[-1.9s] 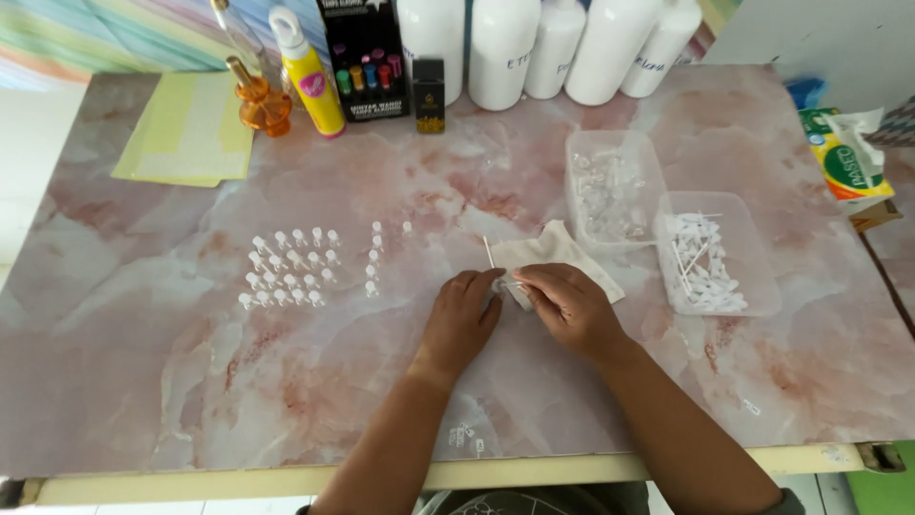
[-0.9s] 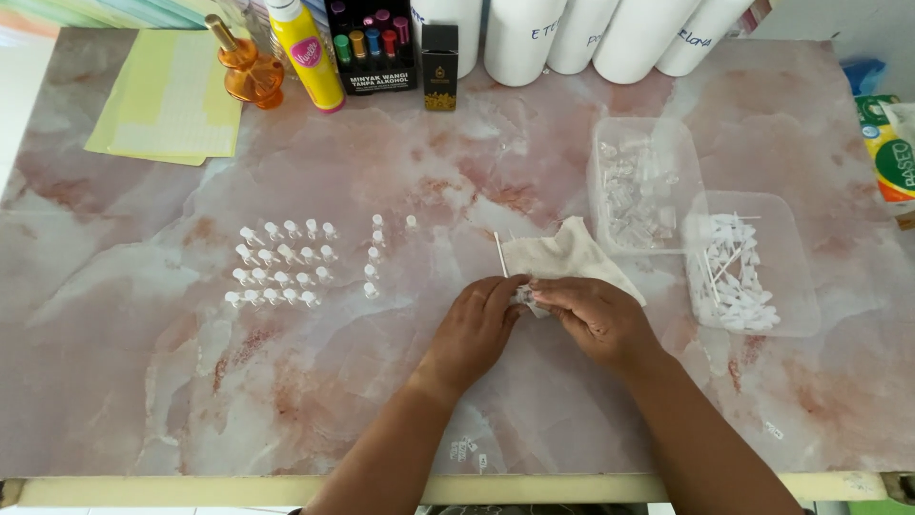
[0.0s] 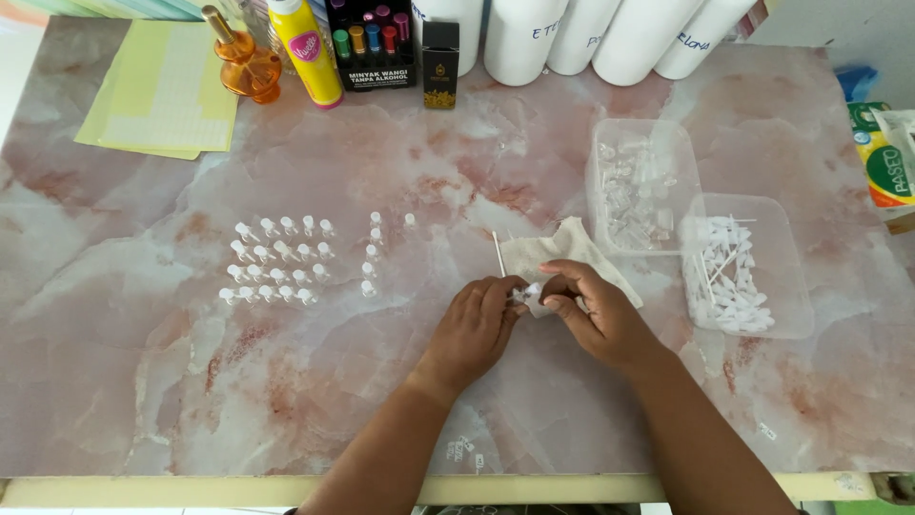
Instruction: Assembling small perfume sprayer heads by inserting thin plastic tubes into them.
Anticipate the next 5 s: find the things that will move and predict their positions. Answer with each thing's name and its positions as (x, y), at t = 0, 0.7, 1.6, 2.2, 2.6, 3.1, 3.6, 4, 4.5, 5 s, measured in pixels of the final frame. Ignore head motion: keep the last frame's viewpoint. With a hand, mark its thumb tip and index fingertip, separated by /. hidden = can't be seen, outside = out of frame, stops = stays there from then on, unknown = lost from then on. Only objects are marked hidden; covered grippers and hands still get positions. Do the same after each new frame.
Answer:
small clear glass vial: (518, 296) (522, 307) (505, 290) (416, 267) (408, 255) (409, 248) stops
white plastic cap with thin stem: (533, 290) (530, 303) (528, 291) (413, 259) (407, 247) stops
left hand: (523, 301)/(519, 278) (528, 312)/(525, 288) (514, 305)/(498, 278) (455, 296)/(396, 272) (456, 283)/(389, 267) (461, 279)/(399, 260) (527, 308)/(462, 260) (616, 298)/(591, 267) (659, 159)/(629, 174) (695, 175)/(657, 170)
right hand: (552, 299)/(541, 264) (536, 300)/(546, 316) (514, 304)/(515, 280) (415, 279)/(432, 212) (421, 272)/(431, 212) (415, 262)/(425, 216) (496, 260)/(496, 234) (574, 310)/(567, 291) (651, 227)/(640, 208) (657, 210)/(668, 211)

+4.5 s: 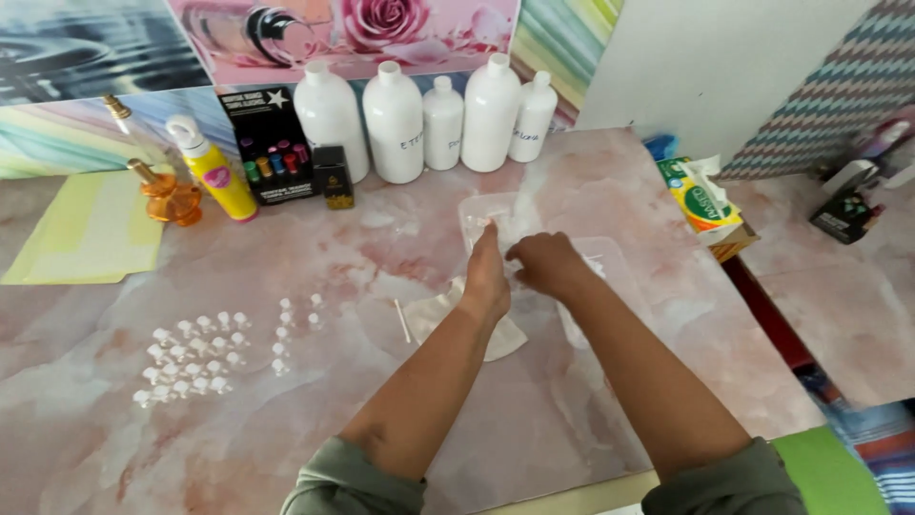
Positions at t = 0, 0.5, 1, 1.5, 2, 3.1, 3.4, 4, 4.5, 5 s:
small clear glass vial: hidden (511, 239) (410, 309) (383, 316) (367, 311) (405, 326) (405, 320) (409, 332) (409, 330) (399, 331)
white cotton swab: (403, 320) (403, 320) (402, 321) (400, 322) (399, 323) (411, 325) (411, 321) (420, 327) (419, 331) (418, 323)
left hand: (489, 221)/(484, 236) (511, 228)/(499, 229) (413, 318)/(401, 287) (399, 317)/(378, 292) (352, 313)/(363, 300) (410, 329)/(409, 315) (411, 327)/(400, 306) (419, 338)/(407, 322) (417, 335)/(404, 319) (410, 335)/(396, 315)
right hand: (521, 275)/(511, 262) (509, 260)/(521, 259) (421, 332)/(407, 304) (437, 306)/(427, 296) (417, 329)/(417, 325) (428, 320)/(420, 316) (433, 315)/(423, 312) (434, 316)/(430, 320) (436, 325)/(424, 323) (429, 318)/(427, 308)

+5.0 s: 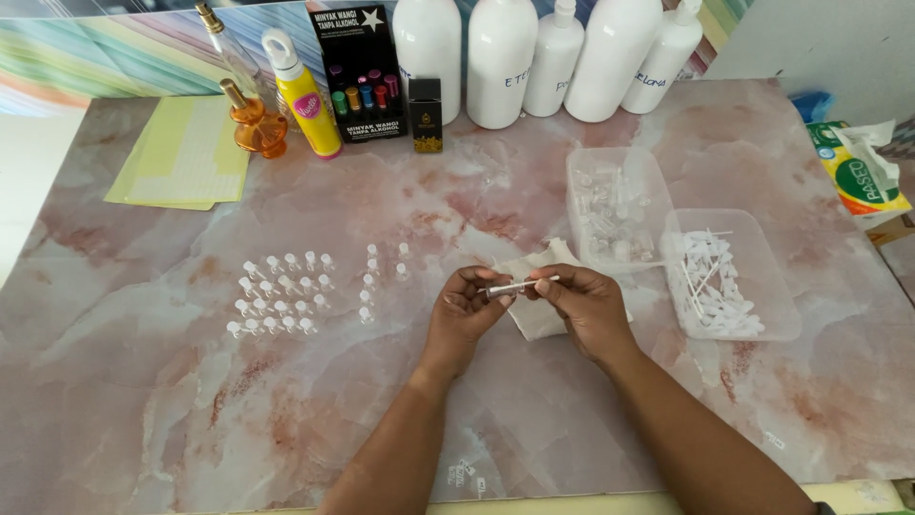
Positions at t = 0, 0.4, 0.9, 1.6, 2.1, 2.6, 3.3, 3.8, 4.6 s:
small clear glass vial: (497, 292) (505, 292) (509, 294) (502, 303) (505, 298) (507, 299) (505, 295) (507, 293) (514, 305)
white cotton swab: (520, 286) (528, 288) (529, 288) (523, 298) (525, 294) (527, 295) (525, 293) (530, 287) (532, 302)
left hand: (510, 298)/(494, 274) (511, 297)/(505, 274) (522, 308)/(511, 279) (490, 286)/(508, 317) (493, 285)/(512, 323) (488, 285)/(511, 322) (497, 290)/(516, 307) (515, 305)/(505, 278) (521, 315)/(516, 293)
right hand: (533, 281)/(531, 270) (544, 280)/(537, 281) (549, 275)/(547, 278) (539, 282)/(535, 295) (543, 292)/(543, 286) (542, 285)/(538, 289) (541, 292)/(539, 292) (546, 283)/(543, 284) (550, 297)/(545, 287)

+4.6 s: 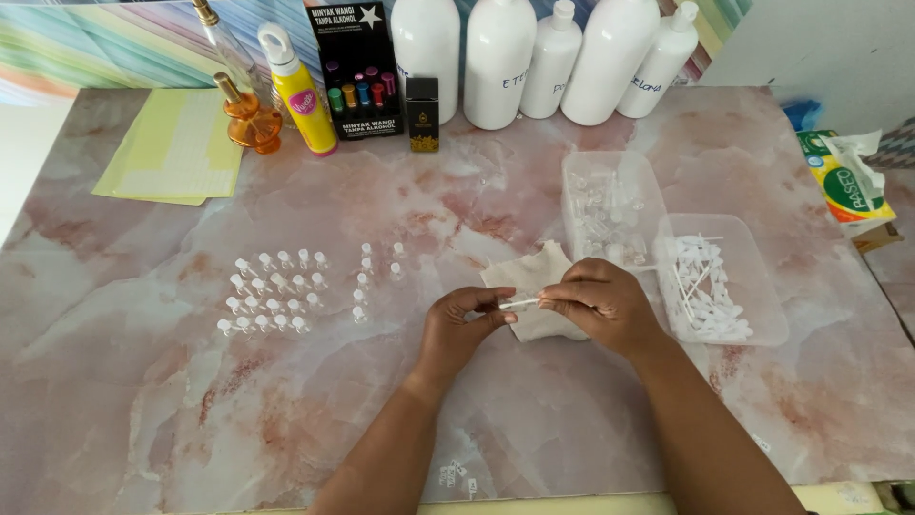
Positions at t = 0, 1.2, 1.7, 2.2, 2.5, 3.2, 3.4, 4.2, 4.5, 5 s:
white cotton swab: (528, 302) (526, 296) (526, 291) (527, 287) (538, 286) (531, 289) (527, 286) (527, 294) (524, 289) (548, 281)
left hand: (516, 315)/(511, 293) (513, 307)/(508, 284) (496, 294)/(498, 276) (507, 307)/(500, 285) (509, 311)/(503, 287) (509, 311)/(502, 288) (509, 313)/(502, 292) (507, 310)/(502, 290) (504, 313)/(497, 290) (499, 310)/(491, 291)
right hand: (546, 298)/(541, 287) (538, 289)/(538, 285) (539, 286)/(538, 287) (545, 282)/(536, 279) (541, 274)/(544, 294) (535, 289)/(531, 293) (532, 286)/(529, 280) (531, 291)/(531, 293) (531, 286)/(528, 286) (562, 277)/(551, 279)

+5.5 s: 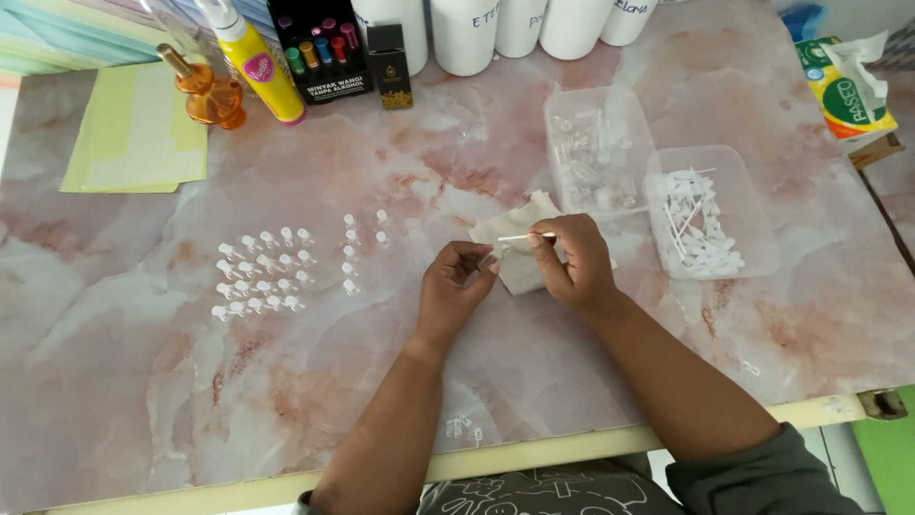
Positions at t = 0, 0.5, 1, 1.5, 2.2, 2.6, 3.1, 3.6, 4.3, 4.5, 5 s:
white cotton swab: (526, 236) (533, 235) (517, 245) (516, 250) (520, 258) (516, 260) (518, 255) (517, 258) (522, 252) (516, 254) (531, 230)
left hand: (497, 269)/(490, 251) (494, 265)/(491, 241) (497, 269)/(491, 245) (496, 266)/(493, 243) (509, 277)/(501, 253) (503, 268)/(489, 255) (506, 269)/(501, 249) (509, 272)/(493, 235) (494, 252)/(505, 252) (485, 256)/(500, 264) (478, 245)/(488, 238)
right hand: (532, 233)/(527, 237) (540, 233)/(534, 235) (528, 235)/(522, 244) (519, 244)/(518, 250) (518, 256)/(513, 250) (512, 259)/(506, 259) (517, 253)/(507, 252) (510, 260)/(508, 259) (519, 248)/(521, 255) (512, 246)/(514, 253) (543, 224)/(537, 231)

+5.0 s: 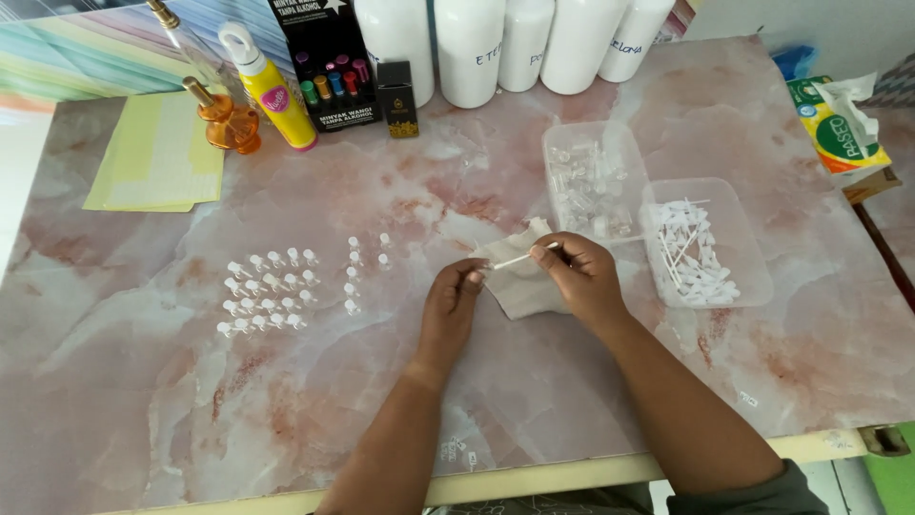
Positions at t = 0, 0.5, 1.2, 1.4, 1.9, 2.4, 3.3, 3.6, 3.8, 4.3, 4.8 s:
small clear glass vial: (482, 269) (436, 254) (453, 254) (460, 259) (486, 277) (484, 270) (496, 266) (491, 262) (497, 265) (503, 274) (515, 281)
white cotton swab: (525, 256) (520, 262) (472, 252) stops
cream wiping cloth: (529, 275) (529, 275) (506, 273) (507, 285) (513, 247) (494, 294) (519, 298) (518, 295) (527, 296) (539, 291) (540, 284)
left hand: (473, 269)/(483, 263) (423, 261)/(433, 247) (441, 260)/(447, 249) (446, 261)/(458, 247) (490, 277)/(480, 269) (492, 275)/(493, 261) (493, 274)/(496, 253) (481, 270)/(483, 254) (485, 272)/(492, 256) (506, 288)/(508, 270) (505, 295)/(519, 281)
right hand: (536, 250)/(530, 257) (523, 266)/(521, 258) (525, 270)/(538, 245) (530, 280)/(535, 273) (516, 274)/(537, 270) (497, 278)/(495, 254) (503, 275)/(503, 252) (504, 274)/(499, 253) (508, 272)/(501, 253) (511, 276)/(505, 259) (523, 274)/(514, 253)

